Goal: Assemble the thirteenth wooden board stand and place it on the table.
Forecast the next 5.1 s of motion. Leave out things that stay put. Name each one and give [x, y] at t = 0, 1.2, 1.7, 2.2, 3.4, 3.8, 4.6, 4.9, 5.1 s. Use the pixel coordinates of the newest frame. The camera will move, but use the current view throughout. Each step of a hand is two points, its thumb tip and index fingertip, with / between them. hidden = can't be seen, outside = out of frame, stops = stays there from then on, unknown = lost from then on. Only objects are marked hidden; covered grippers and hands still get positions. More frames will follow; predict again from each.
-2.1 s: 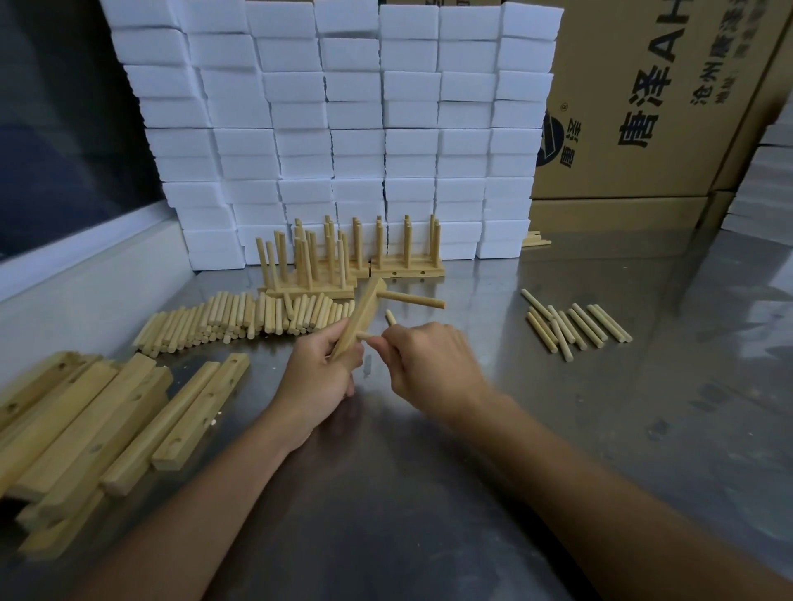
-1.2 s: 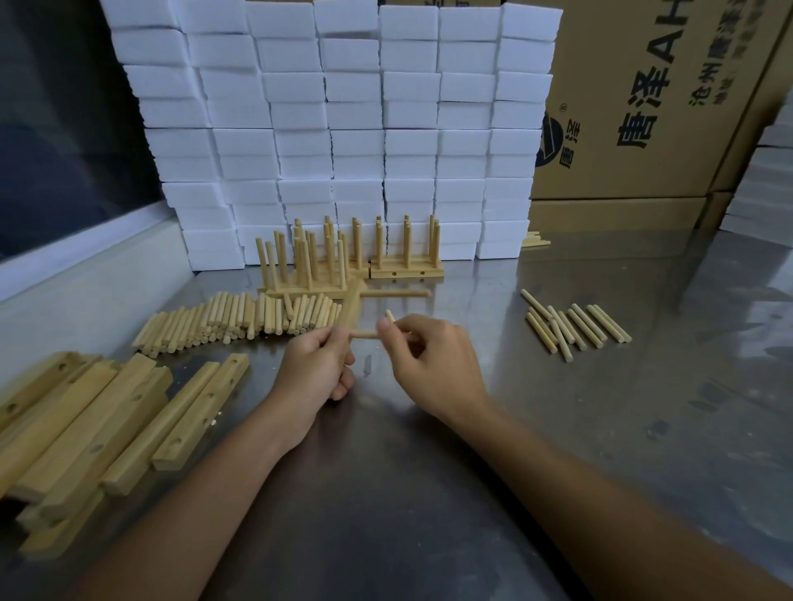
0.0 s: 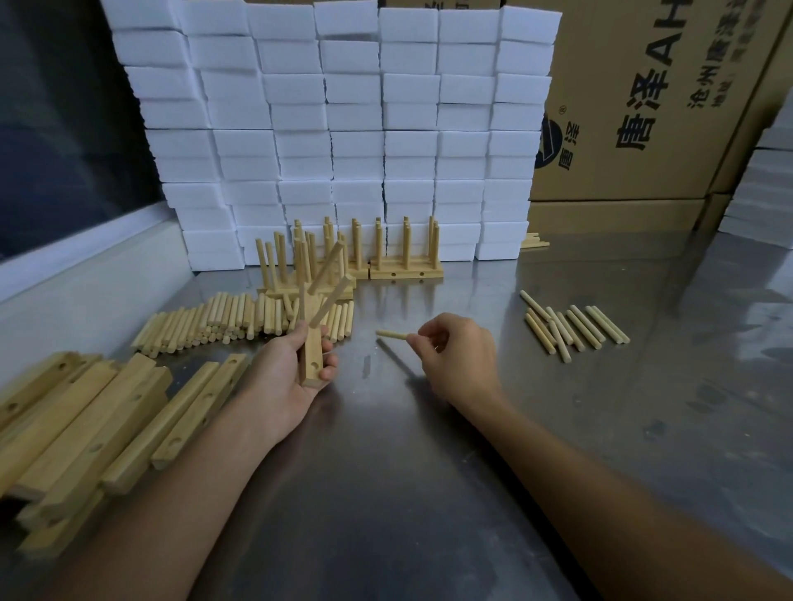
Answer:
wooden base bar with pegs: [312, 337] [312, 338] [313, 337] [310, 336] [325, 331] [334, 329] stops
wooden dowel: [330, 301] [329, 303] [332, 302] [329, 299] [364, 313] [377, 328] [374, 322] [381, 328] [376, 323]
wooden dowel: [399, 336] [433, 332] [429, 325] [391, 322] [341, 365] [344, 374] stops
left hand: [307, 322]/[333, 331] [308, 321]/[334, 330] [307, 321]/[334, 327] [307, 314]/[333, 320] [325, 318]/[342, 325] [334, 321]/[345, 333] [332, 318]/[347, 333] [336, 319]/[347, 340] [331, 318]/[345, 340]
right hand: [410, 332]/[417, 334] [431, 300]/[425, 300] [415, 312]/[415, 321] [391, 326]/[383, 315] [336, 360]/[337, 359] [351, 363]/[368, 393] [342, 360]/[375, 387] [353, 356]/[368, 394] [346, 358]/[383, 399]

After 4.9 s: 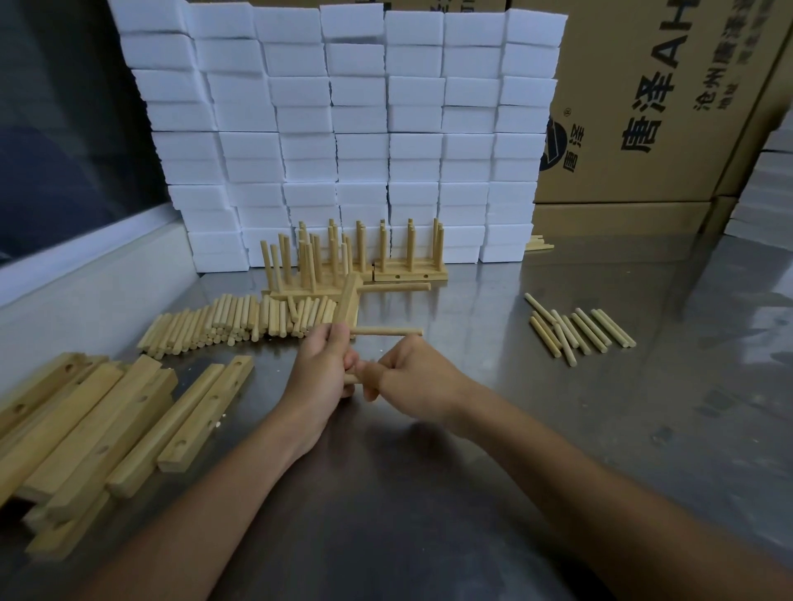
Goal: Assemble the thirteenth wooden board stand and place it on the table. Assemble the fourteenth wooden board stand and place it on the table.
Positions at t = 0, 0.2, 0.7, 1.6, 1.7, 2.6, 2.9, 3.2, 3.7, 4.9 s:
wooden base bar with pegs: [343, 327] [339, 326] [339, 325] [335, 330] [336, 330] [429, 332] [429, 331] [430, 329] [412, 301] [411, 280]
wooden base bar with three holes: [207, 411] [207, 411] [207, 411] [207, 411] [207, 411] [196, 428] [208, 420] [224, 408] [239, 394] [239, 394]
plain wooden bar: [166, 429] [166, 429] [166, 429] [166, 429] [166, 429] [166, 429] [185, 419] [205, 406] stops
wooden dowel: [385, 331] [381, 326] [380, 327] [366, 298] [367, 299] [436, 302] [437, 300] [441, 297] [419, 273] [412, 253]
wooden dowel: [354, 378] [353, 376] [351, 374] [405, 327] [407, 326] [474, 309] [475, 307] [480, 303] [454, 272] [441, 253]
left hand: [340, 321]/[352, 343] [336, 320]/[349, 342] [334, 320]/[350, 341] [344, 327]/[347, 327] [344, 328]/[348, 329] [298, 355]/[274, 358] [307, 352]/[282, 353] [323, 358]/[308, 366] [352, 356]/[350, 356] [352, 356]/[349, 354]
right hand: [358, 359]/[373, 397] [351, 361]/[388, 402] [346, 350]/[384, 389] [374, 340]/[381, 347] [364, 349]/[371, 353] [455, 344]/[464, 344] [452, 314]/[473, 323] [419, 338]/[442, 337] [407, 313]/[428, 309] [416, 323]/[434, 330]

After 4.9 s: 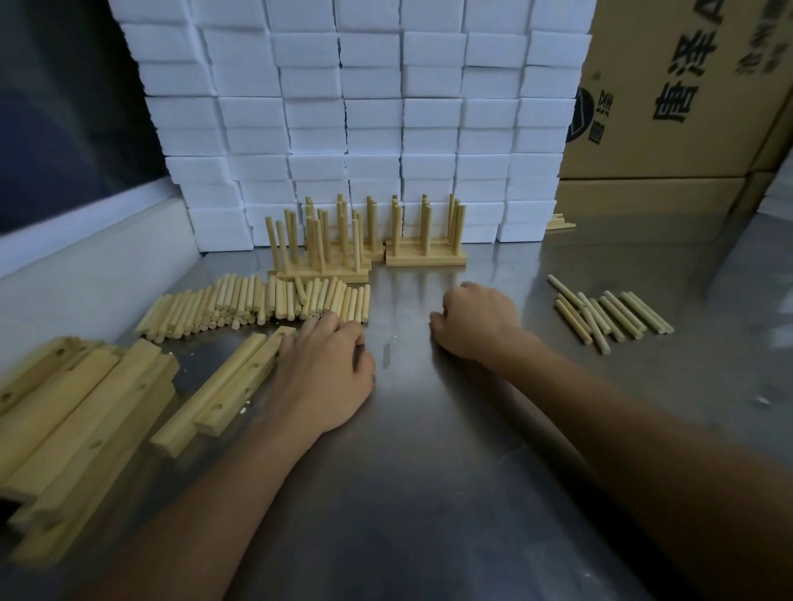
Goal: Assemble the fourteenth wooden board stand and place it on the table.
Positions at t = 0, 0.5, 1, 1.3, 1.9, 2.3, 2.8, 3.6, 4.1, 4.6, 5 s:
wooden base bar with three holes: [245, 382] [233, 396] [316, 349] [343, 314] [319, 317] [297, 313] [305, 316] [321, 318] [323, 319] stops
wooden dowel: hidden hidden hidden hidden hidden hidden hidden [363, 307] [388, 304] [403, 306] [431, 306]
left hand: [365, 342]/[362, 339] [334, 345]/[314, 337] [326, 343]/[316, 352] [351, 324]/[339, 308] [326, 310]/[342, 308] [289, 301]/[327, 295] [302, 304]/[334, 304] [317, 302]/[345, 306] [320, 302]/[345, 306] stops
right hand: [433, 307]/[452, 314] [444, 339]/[451, 337] [443, 339]/[450, 336] [443, 339]/[450, 336] [444, 339]/[449, 335] [443, 340]/[449, 335] [443, 340]/[448, 330] [357, 295]/[369, 297] [391, 327]/[394, 308] [397, 303]/[411, 333] [416, 295]/[428, 309]

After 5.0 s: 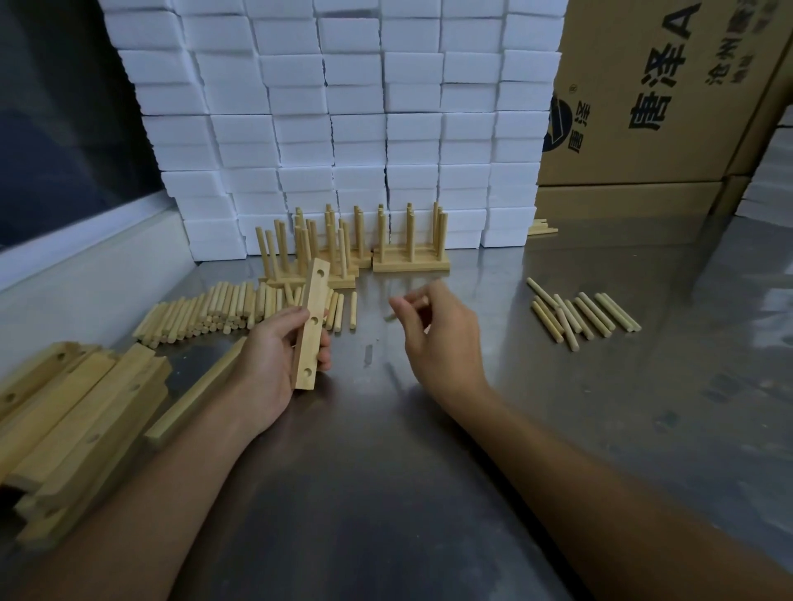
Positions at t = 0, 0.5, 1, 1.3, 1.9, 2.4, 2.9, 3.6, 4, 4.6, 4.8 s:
wooden base bar with three holes: [312, 323] [313, 324] [315, 324] [325, 329] [347, 332] [349, 329] [357, 330] [371, 330] [348, 321] [362, 332] [363, 334]
wooden dowel: [408, 309] [407, 289] [436, 288] [426, 289] [388, 304] [389, 308] [396, 310] [406, 314] [373, 313] [386, 320] [389, 323]
left hand: [309, 310]/[330, 315] [312, 310]/[332, 315] [311, 311]/[332, 315] [324, 314]/[341, 323] [343, 325]/[356, 303] [368, 335]/[360, 300] [362, 339]/[360, 299] [370, 348]/[376, 308] [361, 328]/[353, 326] [379, 336]/[363, 347] [380, 338]/[366, 346]
right hand: [394, 298]/[405, 311] [407, 292]/[406, 305] [439, 280]/[422, 305] [430, 287]/[419, 289] [387, 306]/[387, 300] [393, 312]/[391, 307] [398, 309]/[392, 318] [411, 306]/[396, 330] [371, 315]/[371, 327] [382, 316]/[385, 351] [385, 317]/[380, 350]

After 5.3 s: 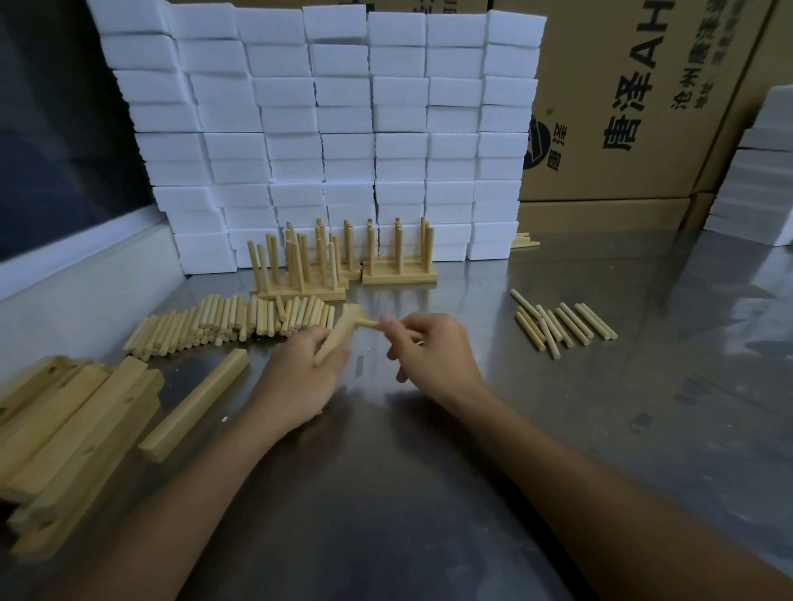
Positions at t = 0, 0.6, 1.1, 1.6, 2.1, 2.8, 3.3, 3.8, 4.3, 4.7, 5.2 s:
wooden base bar with three holes: [335, 338] [307, 331] [294, 331] [306, 330] [312, 332] [315, 334] [314, 334] [318, 327] [349, 327] [359, 321] [360, 314]
wooden dowel: [382, 327] [303, 263] [280, 259] [298, 258] [311, 258] [325, 262] [326, 263] [319, 255] [374, 259] [398, 267] [416, 284]
wooden dowel: [345, 315] [345, 315] [335, 318] [349, 308] [414, 307] [413, 309] [432, 295] [424, 304] [404, 307] [386, 320] [384, 320]
left hand: [347, 340]/[347, 352] [308, 315]/[325, 311] [293, 310]/[317, 304] [304, 314]/[325, 305] [313, 316]/[333, 309] [319, 312]/[334, 309] [318, 312]/[334, 311] [325, 318]/[328, 306] [356, 334]/[367, 320] [365, 334]/[378, 323] [366, 336]/[377, 306]
right hand: [384, 309]/[385, 342] [375, 347]/[379, 357] [331, 307]/[341, 299] [358, 325]/[363, 312] [404, 304]/[414, 332] [423, 319]/[420, 299] [435, 305]/[424, 313] [412, 299]/[434, 343] [404, 319]/[395, 317] [381, 326]/[371, 324] [390, 337]/[393, 338]

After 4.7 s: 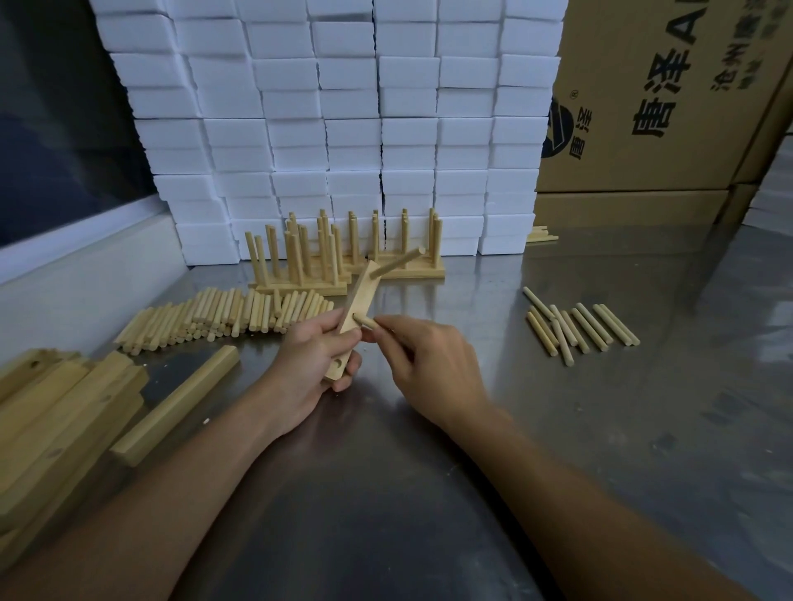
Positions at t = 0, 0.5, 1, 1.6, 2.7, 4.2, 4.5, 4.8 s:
wooden base bar with three holes: [353, 320] [354, 313] [354, 315] [365, 317] [312, 319] [279, 323] [287, 323] [293, 322]
wooden dowel: [396, 263] [415, 281] [424, 297] [433, 305] [347, 263] [271, 251] [283, 250] [295, 250]
wooden dowel: [369, 323] [369, 323] [372, 326] [379, 331] [355, 300] [290, 281] [299, 280] [308, 282]
wooden dowel: hidden hidden hidden hidden hidden [333, 324] [356, 311] [402, 311]
left hand: [359, 333]/[374, 322] [360, 336]/[373, 304] [356, 330]/[381, 302] [360, 336]/[371, 292] [308, 299]/[335, 321] [274, 308]/[305, 306] [279, 308]/[311, 307] [284, 308]/[317, 309]
right hand: [374, 326]/[365, 324] [385, 338]/[388, 340] [381, 326]/[382, 349] [387, 334]/[388, 362] [410, 323]/[400, 321] [340, 329]/[345, 312] [357, 315]/[364, 315] [395, 305]/[410, 328]

